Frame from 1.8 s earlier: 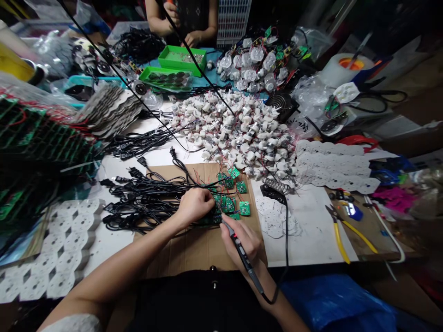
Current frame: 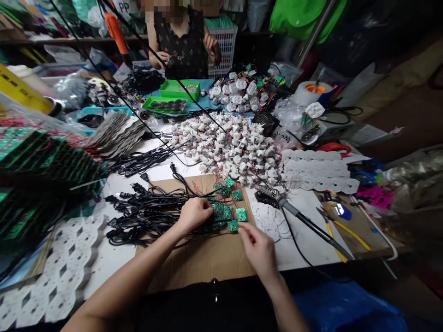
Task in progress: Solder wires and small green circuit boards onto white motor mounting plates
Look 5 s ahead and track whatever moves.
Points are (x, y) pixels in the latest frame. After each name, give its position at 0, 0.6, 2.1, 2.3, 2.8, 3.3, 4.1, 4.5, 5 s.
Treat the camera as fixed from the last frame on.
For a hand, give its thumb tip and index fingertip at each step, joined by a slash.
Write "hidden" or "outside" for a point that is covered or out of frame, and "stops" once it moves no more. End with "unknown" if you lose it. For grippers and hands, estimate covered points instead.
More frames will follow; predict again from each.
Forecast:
bundle of black cords with green circuit boards: (167, 208) (165, 210) (173, 194) stops
bunch of white mounting plates: (268, 222) (268, 222) (268, 222) (268, 222) (263, 212) (262, 211) (228, 227) (228, 227) (227, 223)
left hand: (209, 209)/(209, 212) (209, 211)/(211, 212) (180, 245)/(179, 245) (183, 232)/(183, 228) (190, 220)/(189, 216) (190, 219)/(189, 216) (190, 219)/(189, 217) (216, 227)/(224, 222) (214, 228)/(216, 227)
right hand: (242, 227)/(238, 224) (216, 223)/(217, 212) (261, 231)/(258, 230) (276, 227)/(274, 224) (256, 213)/(266, 201) (256, 209)/(265, 204) (234, 218)/(236, 216) (224, 241)/(225, 226) (230, 229)/(232, 217)

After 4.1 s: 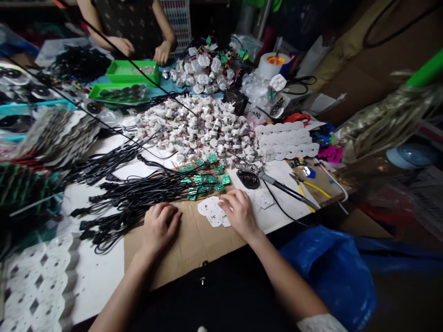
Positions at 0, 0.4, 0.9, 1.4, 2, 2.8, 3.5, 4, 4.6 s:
small bunch of white mounting plates: (263, 199) (263, 199) (263, 199) (263, 199) (263, 199) (258, 199) (254, 198) (235, 195) (259, 197)
left hand: (177, 214)/(175, 212) (204, 214)/(211, 207) (202, 216)/(204, 214) (203, 225)/(201, 216) (205, 222)/(204, 213) (203, 222)/(202, 216) (202, 222)/(202, 215) (202, 222)/(202, 216) (249, 197)/(247, 194)
right hand: (220, 201)/(221, 199) (214, 224)/(212, 210) (218, 212)/(218, 201) (226, 216)/(225, 200) (215, 220)/(215, 207) (250, 201)/(257, 186) (249, 199)/(244, 189) (257, 190)/(255, 191) (257, 199)/(266, 191)

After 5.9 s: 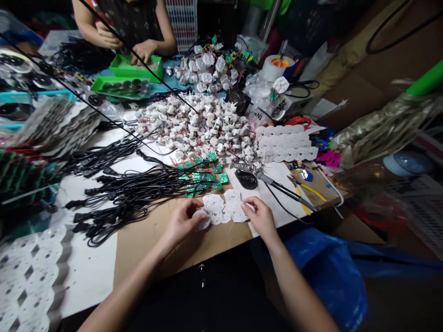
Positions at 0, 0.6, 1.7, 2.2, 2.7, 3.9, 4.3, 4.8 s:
soldering iron: (280, 187) (280, 187) (280, 187) (280, 187) (286, 187) (285, 211) stops
left hand: (206, 214)/(201, 209) (204, 215)/(199, 211) (198, 208)/(202, 205) (199, 203)/(203, 201) (179, 206)/(183, 206) (191, 207)/(188, 212) (198, 205)/(199, 207) (202, 207)/(202, 208)
right hand: (242, 203)/(243, 204) (239, 203)/(240, 203) (224, 206)/(224, 201) (255, 188)/(262, 183) (264, 173)/(261, 167) (267, 195)/(267, 192) stops

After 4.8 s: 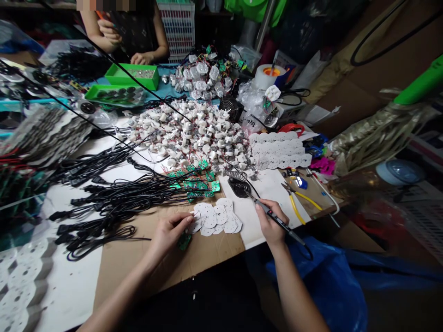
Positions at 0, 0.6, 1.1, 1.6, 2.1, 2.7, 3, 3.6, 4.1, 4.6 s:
soldering iron: (277, 220) (283, 217) (225, 244) (223, 249) (222, 251) (220, 250) (222, 253) (225, 252) (224, 250) (217, 243)
green circuit board with black cord: (184, 242) (172, 254) (178, 258) (180, 253) (180, 251) (181, 249) (181, 249) (181, 251) (182, 247) (183, 247)
left hand: (192, 217)/(193, 218) (187, 224)/(185, 227) (181, 227)/(182, 231) (181, 224)/(182, 229) (182, 223)/(182, 229) (181, 223)/(183, 227) (181, 224)/(183, 228) (180, 221)/(181, 226) (182, 217)/(182, 222) (178, 219)/(180, 222)
right hand: (259, 204)/(259, 200) (264, 202)/(265, 200) (215, 239)/(215, 230) (211, 240)/(211, 232) (207, 239)/(207, 233) (206, 240)/(205, 235) (209, 241)/(208, 234) (211, 240)/(211, 232) (211, 239)/(210, 231) (203, 234)/(203, 229)

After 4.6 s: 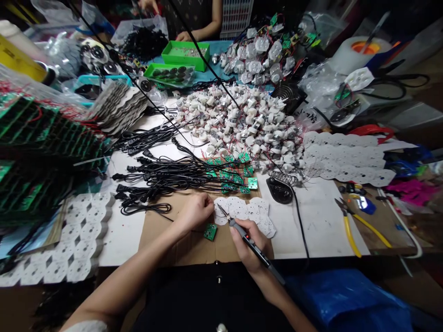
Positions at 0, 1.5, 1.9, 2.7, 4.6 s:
soldering iron: (251, 243) (249, 238) (249, 236) (253, 242) (301, 250)
green circuit board with black cord: (210, 232) (210, 232) (211, 231) (211, 233) (200, 255)
white mounting plate: (221, 216) (221, 216) (221, 216) (222, 216) (226, 243)
left hand: (209, 204)/(210, 208) (208, 207)/(211, 208) (208, 207)/(211, 208) (216, 213)/(211, 209) (199, 221)/(195, 227)
right hand: (235, 228)/(236, 223) (238, 232)/(242, 221) (239, 231)/(242, 221) (241, 229)/(242, 222) (284, 229)/(291, 222)

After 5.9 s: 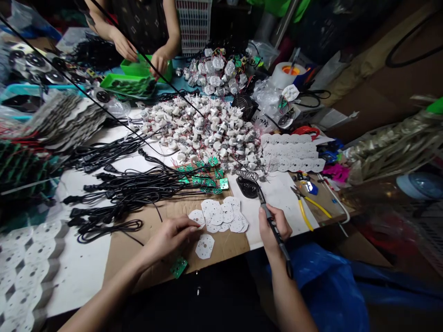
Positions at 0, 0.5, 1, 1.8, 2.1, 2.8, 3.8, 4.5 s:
soldering iron: (276, 232) (266, 229) (226, 253) (220, 258) (226, 252) (229, 251) (228, 250) (223, 248)
left hand: (194, 227)/(199, 229) (186, 227)/(186, 233) (183, 226)/(184, 229) (183, 225)/(184, 229) (183, 226)/(184, 229) (177, 227)/(184, 225) (186, 219)/(186, 221) (184, 218)/(186, 221)
right hand: (262, 208)/(264, 206) (253, 215)/(257, 211) (212, 242)/(211, 236) (206, 246)/(204, 241) (213, 243)/(212, 235) (215, 239)/(215, 232) (214, 237)/(213, 231) (209, 236)/(208, 231)

